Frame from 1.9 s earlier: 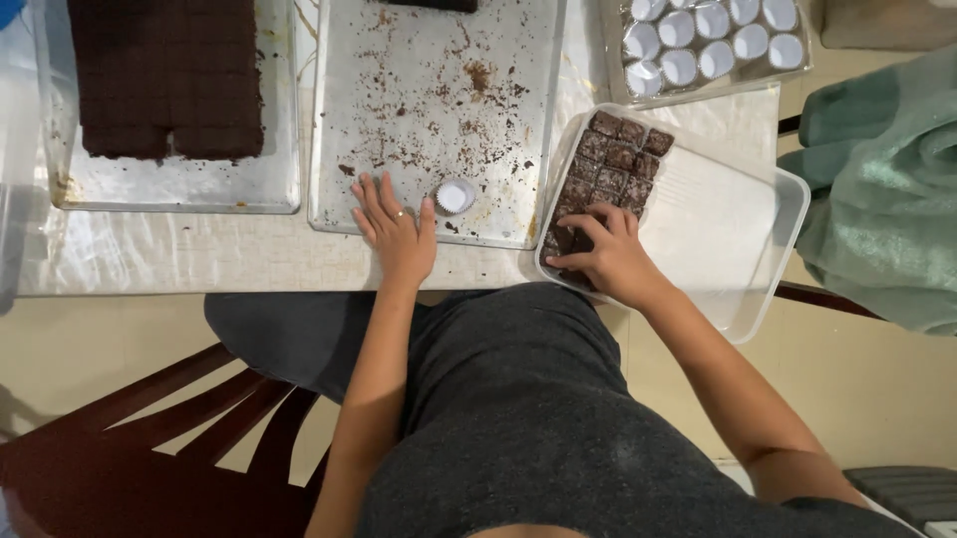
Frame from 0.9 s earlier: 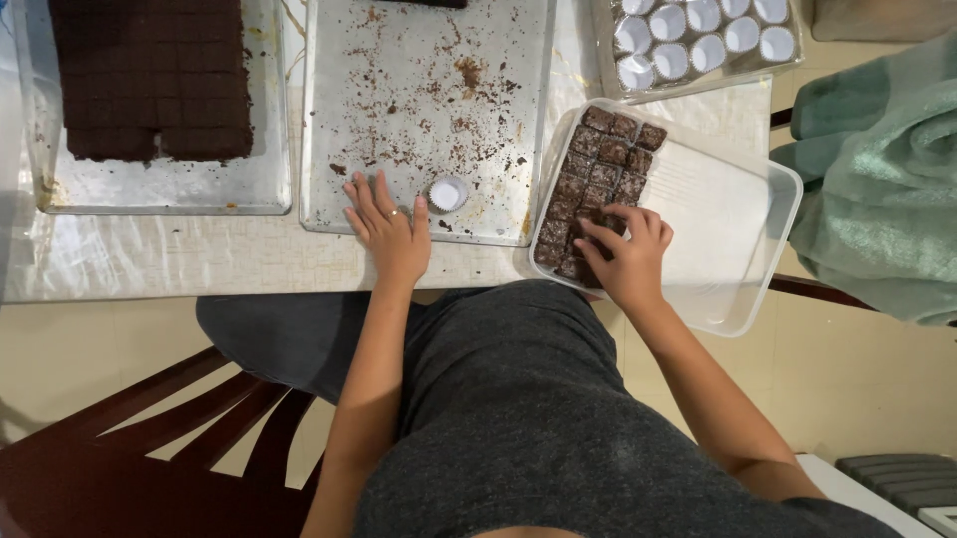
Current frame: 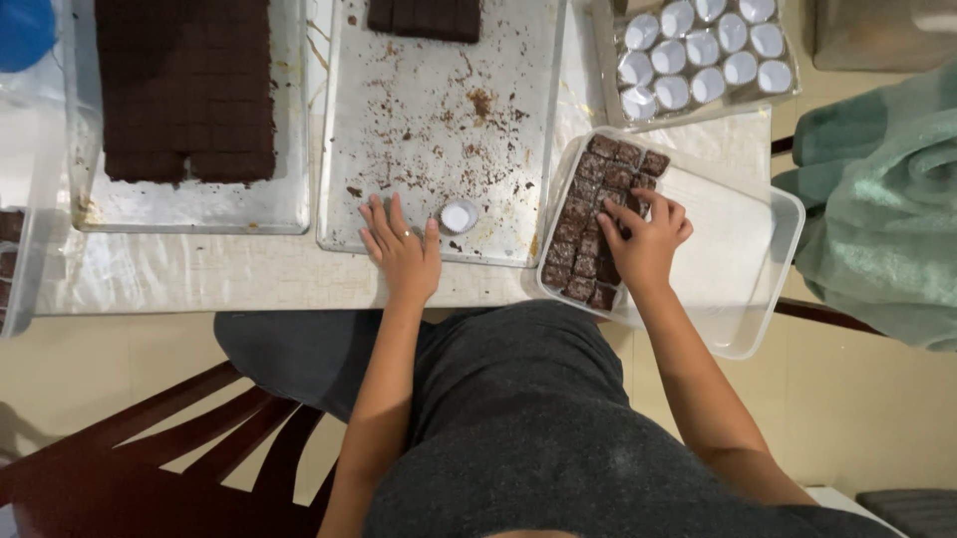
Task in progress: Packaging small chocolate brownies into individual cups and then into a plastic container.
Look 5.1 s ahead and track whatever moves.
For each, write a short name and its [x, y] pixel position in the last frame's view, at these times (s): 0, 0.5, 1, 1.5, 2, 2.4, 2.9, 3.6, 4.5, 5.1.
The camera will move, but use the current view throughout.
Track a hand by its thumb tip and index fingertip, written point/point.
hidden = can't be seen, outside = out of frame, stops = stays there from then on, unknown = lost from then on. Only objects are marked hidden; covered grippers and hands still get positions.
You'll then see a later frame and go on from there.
left hand: [434, 223]/[391, 196] [433, 225]/[392, 198] [434, 224]/[392, 198] [431, 225]/[391, 199] [430, 224]/[392, 198] [431, 226]/[386, 200] [464, 218]/[438, 193] [454, 214]/[448, 213] [453, 217]/[450, 214] [463, 225]/[456, 214]
right hand: [602, 219]/[609, 205] [623, 174]/[628, 162] [653, 184]/[662, 164] [623, 227]/[633, 210] [616, 275]/[624, 251] [618, 291]/[628, 265] [606, 307]/[631, 246] [545, 242]/[558, 201] [479, 235]/[484, 203] [473, 223]/[472, 212]

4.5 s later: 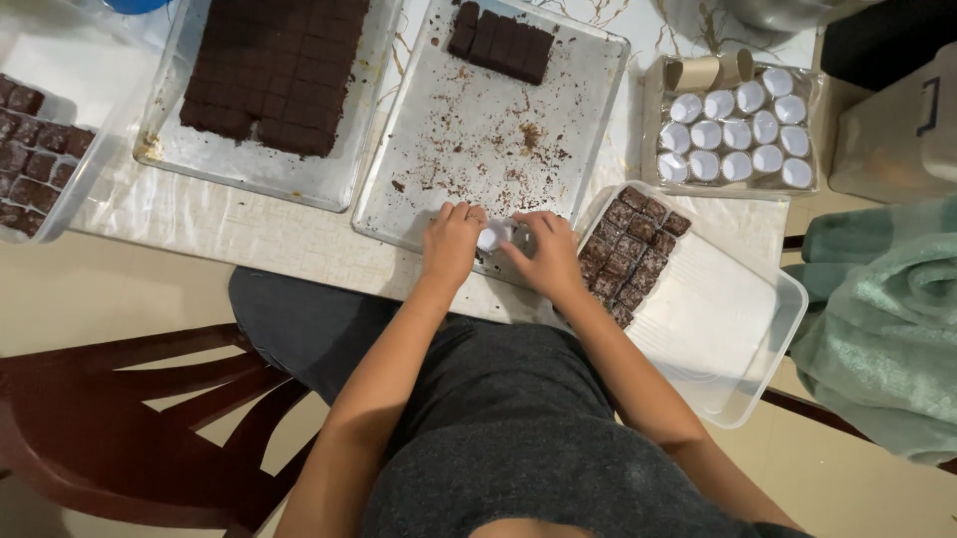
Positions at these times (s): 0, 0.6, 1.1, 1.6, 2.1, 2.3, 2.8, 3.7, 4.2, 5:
small chocolate brownie square: [534, 70] [534, 70] [534, 70] [534, 70] [534, 70] [534, 70] [532, 51] [553, 60] [487, 132] [465, 192]
white paper cup: hidden hidden hidden hidden [454, 216] [445, 221] [437, 220] [445, 208] [457, 195] [466, 205]
left hand: [482, 228]/[479, 224] [490, 236]/[485, 225] [490, 224]/[481, 227] [490, 223]/[493, 208] [465, 209]/[456, 212] [455, 214]/[445, 221] [442, 213]/[448, 208] [445, 214]/[449, 186] [453, 188]/[465, 172] [446, 187]/[466, 171]
right hand: [503, 248]/[514, 220] [499, 237]/[499, 227] [493, 240]/[505, 217] [500, 230]/[508, 210] [528, 163]/[533, 155] [526, 98]/[533, 74] [517, 72]/[550, 43] [568, 68]/[569, 53] [501, 143]/[502, 138] [468, 212]/[477, 192]

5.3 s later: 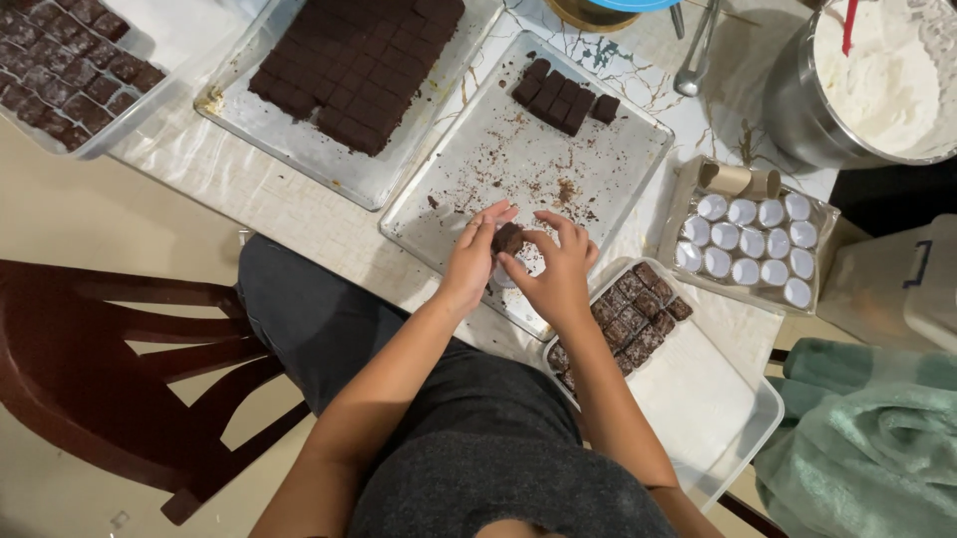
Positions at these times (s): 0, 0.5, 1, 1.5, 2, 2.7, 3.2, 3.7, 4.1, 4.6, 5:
small chocolate brownie square: [508, 239] [510, 245] [518, 250] [627, 284] [657, 378] [654, 378] [635, 388] stops
white paper cup: [502, 248] [506, 252] [516, 253] [607, 290] [639, 385] [634, 386] [624, 395] [624, 395] [624, 395] [624, 395] hidden
white paper cup: hidden hidden hidden hidden hidden hidden hidden hidden hidden [517, 258] [485, 258]
stack of white paper cups: [505, 276] [505, 276] [505, 276] [505, 276] [505, 276] [524, 247] [523, 256] [524, 259] [528, 265] [531, 265] [523, 274]
left hand: [485, 216]/[508, 203] [494, 225]/[516, 213] [496, 226]/[519, 226] [524, 232]/[557, 240] [505, 216]/[540, 226] [527, 238]/[530, 225] [527, 249]/[522, 239] [532, 241]/[514, 243] [515, 256]/[525, 252] [526, 259]/[522, 253] [481, 245]/[472, 253]
right hand: [501, 262]/[518, 243] [504, 263]/[520, 246] [499, 274]/[539, 224] [589, 297]/[606, 277] [633, 399]/[643, 374] [636, 398]/[640, 379] [640, 381]/[657, 363] [655, 343]/[668, 335] [658, 338]/[671, 330] [646, 281]/[659, 270] [611, 137]/[623, 106]

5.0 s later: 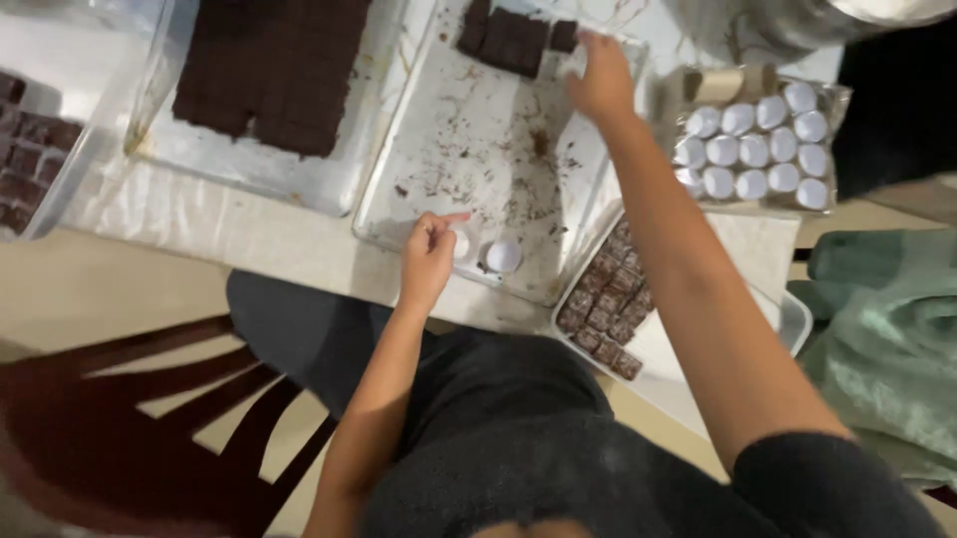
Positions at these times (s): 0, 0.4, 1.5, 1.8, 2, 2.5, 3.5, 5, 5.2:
small chocolate brownie square: [564, 36] [564, 47] [492, 236] [506, 207] [481, 224] [499, 227] [519, 245] [655, 331] [655, 331]
white paper cup: [458, 242] [427, 236] [486, 220] [495, 221] [490, 224] [496, 226] [517, 245] [653, 334] [653, 334]
stack of white paper cups: [502, 256] [502, 256] [502, 256] [502, 256] [502, 256] [502, 256] hidden [509, 234] [508, 231]
left hand: [451, 230]/[443, 240] [440, 242]/[431, 214] [474, 190]/[500, 181] [482, 199]/[503, 193] [493, 213]/[508, 191] [481, 203]/[509, 193] [500, 219]/[519, 216] [508, 227]/[502, 224] [502, 225]/[502, 224]
right hand: [575, 72]/[581, 32] [566, 66]/[575, 32] [508, 245]/[506, 197] [510, 222]/[522, 185] [489, 234]/[500, 198] [505, 241]/[519, 207] [514, 269]/[523, 223] [671, 317]/[681, 300] [685, 304]/[696, 294]

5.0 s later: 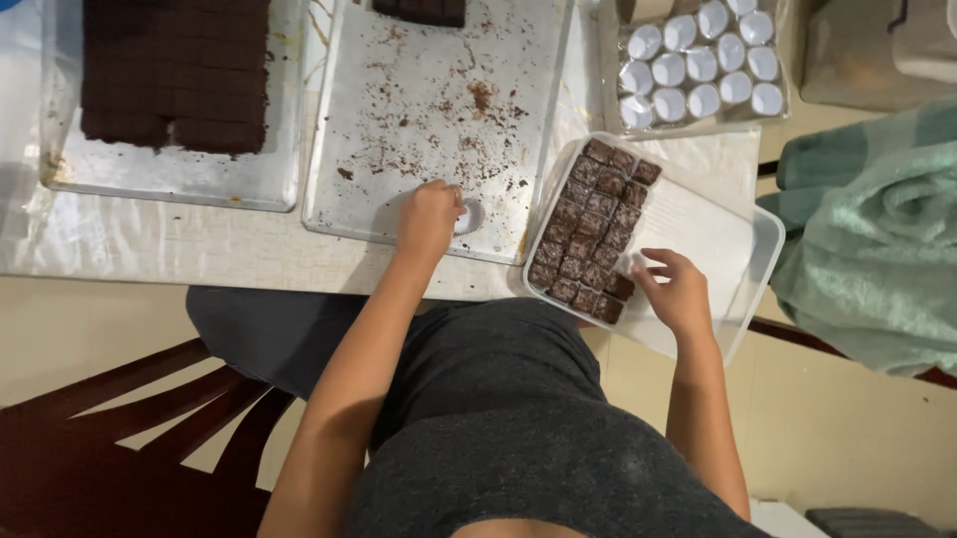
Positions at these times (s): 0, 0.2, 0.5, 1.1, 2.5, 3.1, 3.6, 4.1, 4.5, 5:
small chocolate brownie square: [453, 15] [453, 15] [453, 15] [460, 13] [435, 193] [439, 188] [444, 201] [467, 209] [604, 211] [636, 264]
white paper cup: hidden hidden hidden [365, 233] [423, 199] [431, 202] [443, 205] [468, 211] [596, 212] [634, 267]
left hand: [459, 209]/[453, 208] [454, 208]/[454, 207] [454, 209]/[460, 197] [373, 227]/[366, 230] [434, 199]/[417, 148] [417, 183]/[426, 160] [423, 181]/[440, 171] [455, 194]/[472, 185] [444, 191]/[451, 179] [443, 198]/[443, 184]
right hand: [633, 272]/[641, 254] [644, 256]/[654, 245] [651, 233]/[658, 222] [444, 13]/outside [447, 220]/[442, 176] [439, 212]/[451, 177] [453, 217]/[442, 186] [475, 232]/[462, 181] [609, 234]/[619, 201] [636, 280]/[646, 259]

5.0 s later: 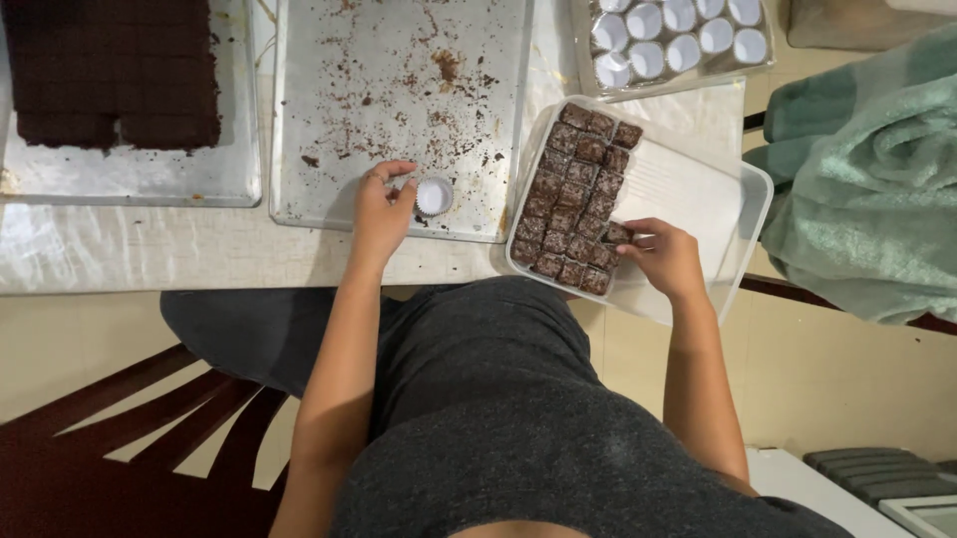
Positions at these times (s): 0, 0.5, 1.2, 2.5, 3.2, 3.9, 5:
small chocolate brownie square: [618, 233] [609, 233] [605, 247] stops
small chocolate brownie square: outside outside outside [429, 75] [399, 170] [425, 165] [452, 198]
white paper cup: hidden hidden hidden [393, 150] [398, 175] [424, 175] [443, 200]
left hand: [414, 182]/[412, 168] [433, 188]/[421, 180] [426, 179]/[415, 173] [389, 145]/[377, 146] [405, 163]/[407, 138] [408, 164]/[420, 140] [458, 220]/[437, 170]
right hand: [619, 249]/[628, 227] [621, 239]/[627, 220] [664, 177]/[681, 161] [436, 104]/[433, 59] [417, 182]/[418, 143] [421, 181]/[439, 139] [467, 215]/[457, 183]

